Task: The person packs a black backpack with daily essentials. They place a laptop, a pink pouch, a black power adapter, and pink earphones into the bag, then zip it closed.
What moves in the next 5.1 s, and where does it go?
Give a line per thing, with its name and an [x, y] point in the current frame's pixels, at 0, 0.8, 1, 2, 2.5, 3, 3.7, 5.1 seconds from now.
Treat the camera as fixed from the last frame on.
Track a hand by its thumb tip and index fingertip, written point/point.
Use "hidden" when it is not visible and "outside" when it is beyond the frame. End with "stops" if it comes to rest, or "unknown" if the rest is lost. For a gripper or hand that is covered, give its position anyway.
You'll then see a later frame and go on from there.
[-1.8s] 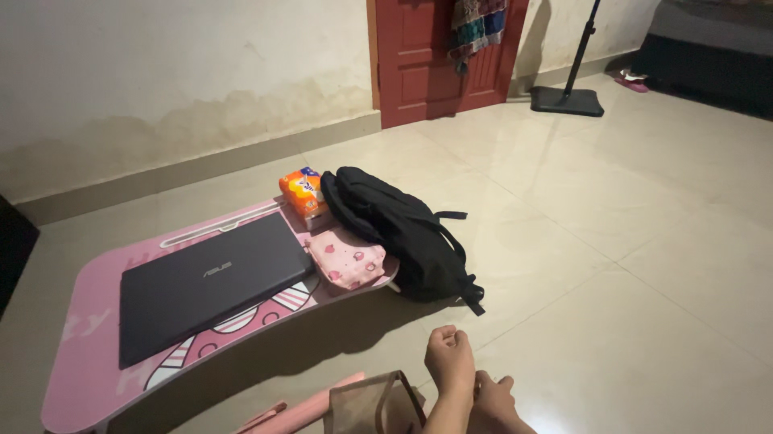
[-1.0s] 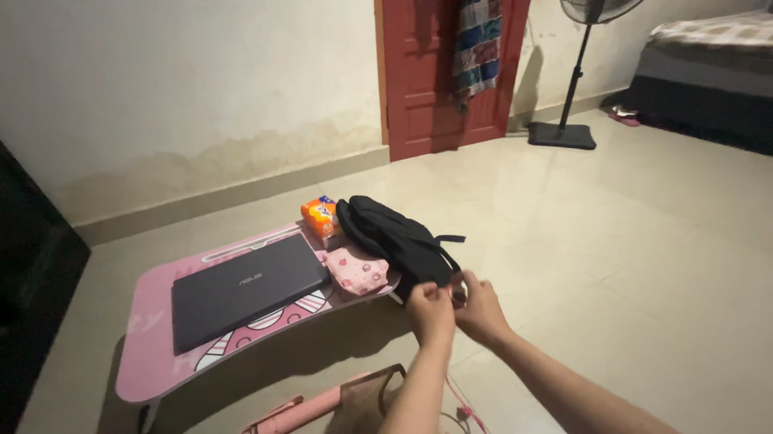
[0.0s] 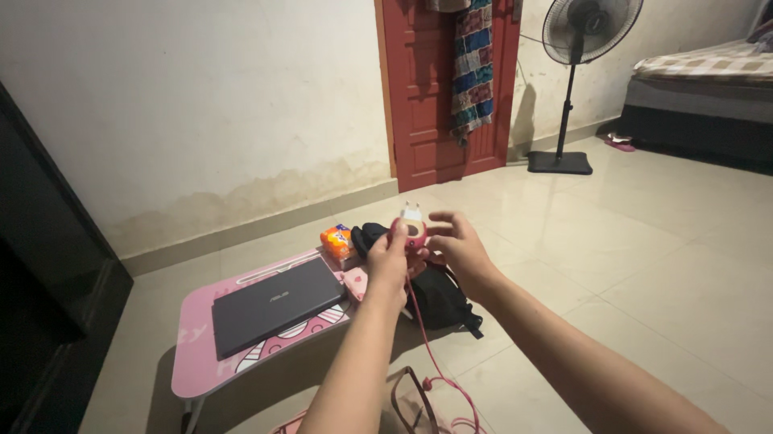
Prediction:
pink charger with cable: [413, 230] [355, 241] [373, 282] [414, 321] [422, 310] [390, 293] [384, 287] [392, 296]
left hand: [402, 225]/[412, 229] [346, 236]/[353, 244] [371, 280]/[372, 276] [408, 286]/[419, 290] [408, 264]/[418, 279] [376, 254]/[376, 262] [360, 247]/[374, 244] [370, 241]/[381, 253]
right hand: [429, 240]/[430, 216] [422, 289]/[424, 296] [419, 263]/[422, 274] [433, 225]/[429, 237] [431, 219]/[428, 233] [429, 283]/[426, 287] [432, 295]/[424, 288] [435, 323]/[425, 312]

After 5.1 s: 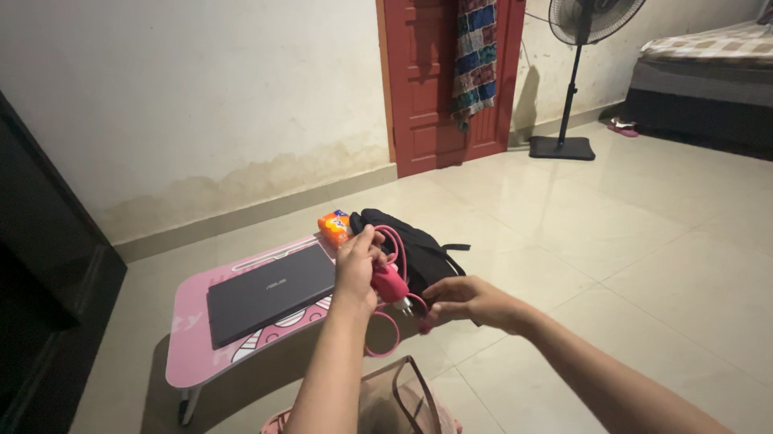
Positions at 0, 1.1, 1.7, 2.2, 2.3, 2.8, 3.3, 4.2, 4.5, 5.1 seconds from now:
pink charger with cable: [390, 283] [352, 282] [380, 251] [421, 248] [420, 246] [406, 268] [380, 270] [399, 296] [403, 292] [391, 271]
left hand: [368, 227]/[379, 239] [321, 259]/[325, 259] [349, 205]/[358, 208] [403, 184]/[416, 193] [397, 183]/[408, 192] [394, 206]/[425, 212] [367, 210]/[384, 213] [390, 221]/[404, 252] [393, 219]/[402, 243] [366, 217]/[378, 212]
right hand: [435, 310]/[424, 300] [528, 258]/[527, 262] [528, 342]/[528, 343] [419, 264]/[408, 230] [414, 260]/[405, 244] [396, 266]/[391, 242] [423, 272]/[421, 270] [410, 224]/[414, 218] [431, 224]/[433, 233] [422, 275]/[414, 270]

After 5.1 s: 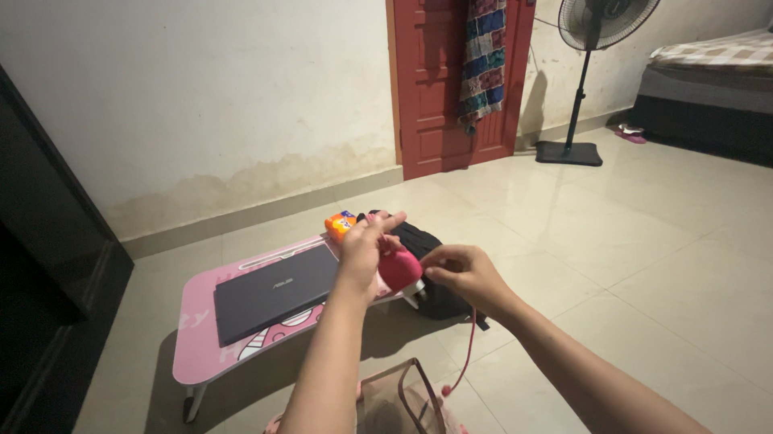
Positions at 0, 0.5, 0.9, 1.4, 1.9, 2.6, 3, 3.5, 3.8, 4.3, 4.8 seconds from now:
pink charger with cable: [400, 268] [410, 287] [424, 287] [412, 257] [418, 284] [428, 272] [401, 266] [424, 286] [438, 294] [440, 320] [456, 368]
left hand: [376, 214]/[388, 209] [408, 246]/[427, 245] [420, 228]/[436, 243] [388, 214]/[401, 210] [416, 241]/[423, 250] [401, 221]/[418, 229] [386, 228]/[391, 221] [401, 229]/[426, 251] [416, 230]/[432, 251] [407, 272]/[424, 285] [431, 322]/[438, 339]
right hand: [431, 273]/[422, 268] [420, 259]/[417, 251] [430, 221]/[434, 223] [433, 255]/[431, 260] [427, 265]/[425, 258] [443, 231]/[444, 239] [434, 271]/[419, 268] [420, 231]/[422, 227] [437, 229]/[419, 232] [439, 269]/[421, 282] [449, 318]/[436, 326]

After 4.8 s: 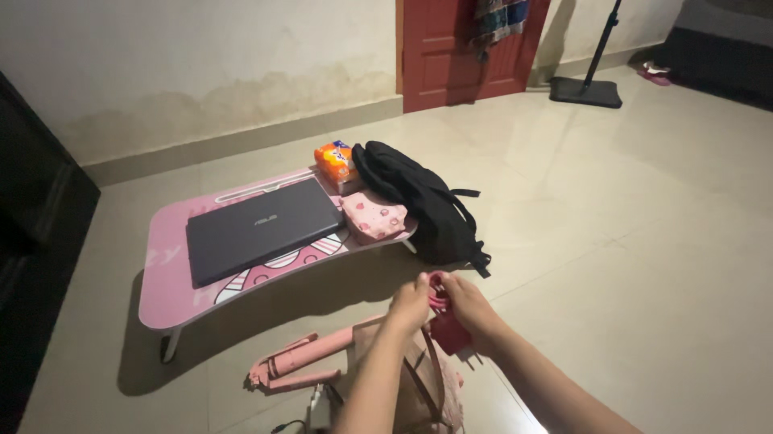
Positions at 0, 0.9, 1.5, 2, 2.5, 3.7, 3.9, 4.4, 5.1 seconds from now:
pink charger with cable: [447, 323] [417, 342] hidden hidden hidden hidden hidden hidden [390, 311]
translucent brown mesh zip pouch: [408, 380] [397, 356] [367, 363] [366, 370] [383, 371] [372, 364] [370, 368] [350, 367] [376, 330]
left hand: [423, 274]/[429, 292] [409, 340]/[396, 343] [401, 340]/[389, 341] [400, 347]/[390, 344] [409, 349]/[401, 347] [418, 364]/[414, 370] [418, 361]/[416, 365] [377, 347]/[349, 344] [359, 270]/[360, 260]
right hand: [445, 273]/[429, 279] [421, 326]/[414, 335] [400, 344]/[387, 338] [387, 365]/[383, 365] [409, 371]/[402, 371] outside [431, 431]/[427, 426] [386, 336]/[390, 333] [371, 257]/[378, 259]

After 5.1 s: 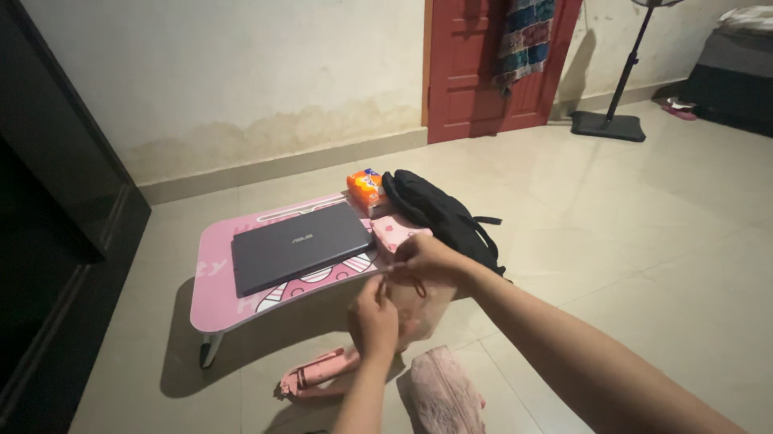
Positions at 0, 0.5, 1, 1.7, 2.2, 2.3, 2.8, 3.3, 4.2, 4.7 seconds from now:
pink charger with cable: [411, 323] [413, 291] [408, 286] [391, 280] [396, 273] [395, 278] [428, 297] [464, 312] [488, 347] [484, 320]
translucent brown mesh zip pouch: [413, 307] [410, 290] [408, 278] [393, 273] [404, 262] [408, 266] [430, 285] [465, 312] [486, 353] [493, 331]
left hand: [382, 284]/[384, 274] [382, 249]/[380, 244] [368, 238]/[365, 234] [332, 242]/[333, 239] [344, 240]/[351, 239] [347, 240]/[353, 240] [371, 269]/[376, 267] [412, 291]/[413, 294] [435, 337]/[437, 345] [423, 351]/[423, 351]
right hand: [394, 272]/[400, 274] [398, 240]/[403, 249] [420, 239]/[424, 246] [460, 231]/[463, 239] [473, 217]/[467, 223] [475, 241]/[465, 229] [472, 280]/[465, 278] [506, 296]/[504, 305] [525, 334]/[530, 334] [474, 380]/[460, 371]

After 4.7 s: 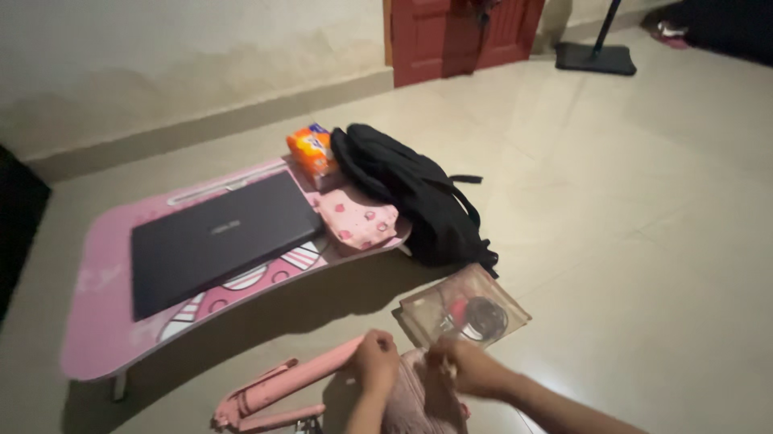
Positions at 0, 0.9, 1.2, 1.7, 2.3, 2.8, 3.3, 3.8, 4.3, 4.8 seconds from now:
dusty pink fabric zip pouch: [417, 395] [396, 380] [400, 380] [394, 370] [379, 319] [349, 256] [289, 186] [252, 175] [247, 191] [241, 168]
left hand: [388, 339]/[389, 339] [385, 342]/[385, 344] [384, 336]/[383, 337] [386, 347]/[383, 345] [344, 319]/[330, 321] [323, 275]/[312, 265] [263, 205]/[255, 200] [219, 202]/[216, 200] [224, 231]/[228, 219] [194, 223]/[207, 211]
right hand: [444, 377]/[429, 366] [445, 374]/[446, 362] [442, 374]/[452, 373] [388, 361]/[401, 358] [399, 272]/[395, 283] [374, 212]/[371, 226] [318, 167]/[317, 179] [268, 181]/[272, 194] [260, 202]/[271, 209] [183, 211]/[191, 193]

